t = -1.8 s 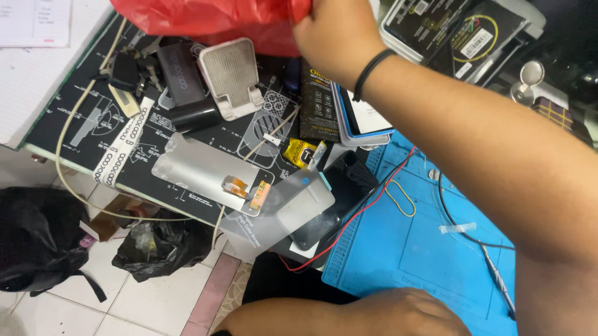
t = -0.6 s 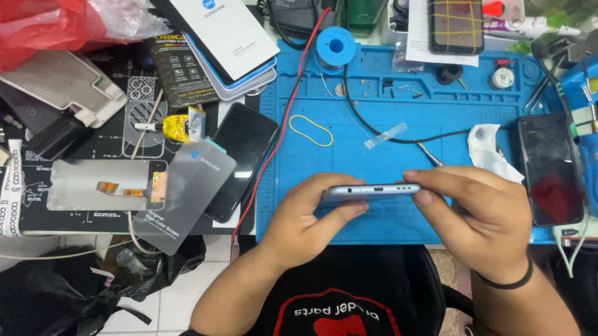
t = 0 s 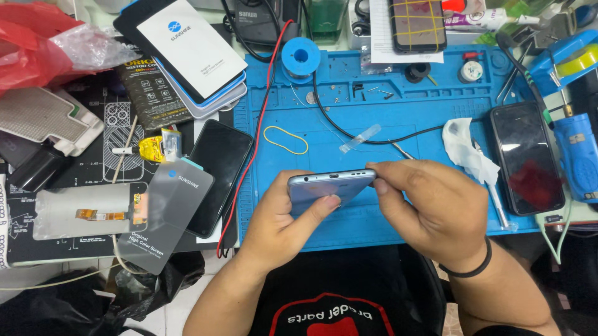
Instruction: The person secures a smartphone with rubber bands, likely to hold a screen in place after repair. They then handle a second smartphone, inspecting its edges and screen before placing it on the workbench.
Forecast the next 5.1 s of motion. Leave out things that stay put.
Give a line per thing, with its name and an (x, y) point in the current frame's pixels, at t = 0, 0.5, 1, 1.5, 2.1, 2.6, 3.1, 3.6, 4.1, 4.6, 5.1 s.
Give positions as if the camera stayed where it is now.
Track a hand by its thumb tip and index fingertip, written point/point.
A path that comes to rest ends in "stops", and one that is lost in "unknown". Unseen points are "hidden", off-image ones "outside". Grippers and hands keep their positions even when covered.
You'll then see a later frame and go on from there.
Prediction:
light blue Vivo smartphone: (331, 186) (331, 190) (329, 195) (336, 205) (331, 187) (334, 181) stops
left hand: (332, 204)/(321, 183) (330, 207)/(320, 186) (328, 213)/(320, 195) (332, 237)/(346, 239) (317, 212)/(309, 164) (318, 207)/(306, 159) (316, 203)/(305, 155) (318, 200)/(308, 152) (319, 202)/(310, 158) (320, 202)/(312, 159) (319, 201)/(309, 154)
right hand: (378, 178)/(378, 163) (380, 185)/(378, 163) (383, 195)/(377, 173) (384, 218)/(370, 173) (368, 225)/(375, 185) (365, 215)/(374, 176) stops

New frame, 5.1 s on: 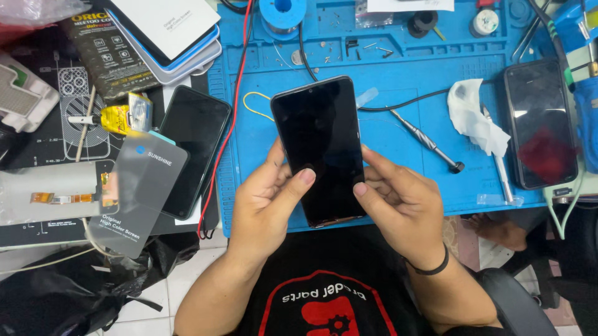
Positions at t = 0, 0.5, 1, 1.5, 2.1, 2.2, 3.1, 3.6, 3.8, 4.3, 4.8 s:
left hand: (309, 176)/(298, 124) (310, 175)/(298, 125) (308, 173)/(296, 124) (307, 162)/(296, 120) (312, 169)/(298, 125) (312, 170)/(299, 126) (306, 176)/(294, 124) stops
right hand: (358, 188)/(368, 147) (357, 187)/(366, 147) (353, 185)/(359, 147) (348, 175)/(349, 140) (351, 176)/(355, 141) (351, 176)/(356, 141) (352, 170)/(355, 139) (351, 171)/(353, 139) (350, 170)/(353, 139) (351, 170)/(355, 134) (348, 178)/(351, 136)

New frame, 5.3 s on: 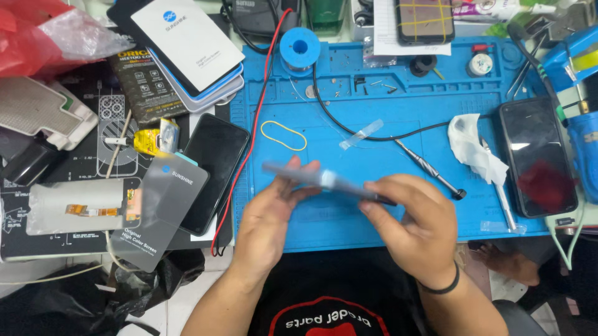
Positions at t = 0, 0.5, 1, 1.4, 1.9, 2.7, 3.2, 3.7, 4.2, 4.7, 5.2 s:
light blue Vivo smartphone: (327, 183) (313, 186) (282, 191) (269, 205) (271, 228) (300, 238) (299, 232) (298, 233) (299, 231) (296, 222) (317, 236)
rubber-banded smartphone with paper slip: (425, 20) (425, 20) (425, 20) (425, 20) (425, 20) (425, 20) (425, 20) (425, 20) (425, 20) outside outside
purple and white glue tube: (486, 10) (486, 10) (486, 10) (486, 10) (486, 10) outside (458, 5) (440, 6) (469, 16) hidden hidden
left hand: (280, 196)/(300, 158) (313, 216)/(310, 190) (294, 207)/(295, 189) (286, 218)/(285, 201) (286, 230)/(284, 213) (302, 249)/(301, 237) (282, 241)/(281, 227) (263, 244)/(277, 235) (282, 235)/(286, 224) (306, 235)/(307, 212) (316, 251)/(321, 225)
right hand: (365, 206)/(370, 187) (364, 203)/(385, 164) (391, 147)/(389, 117) (352, 14)/outside outside (497, 17)/outside (478, 29)/(478, 21) (442, 41)/(437, 37) (366, 92)/(358, 13) (415, 13)/outside (432, 5)/outside

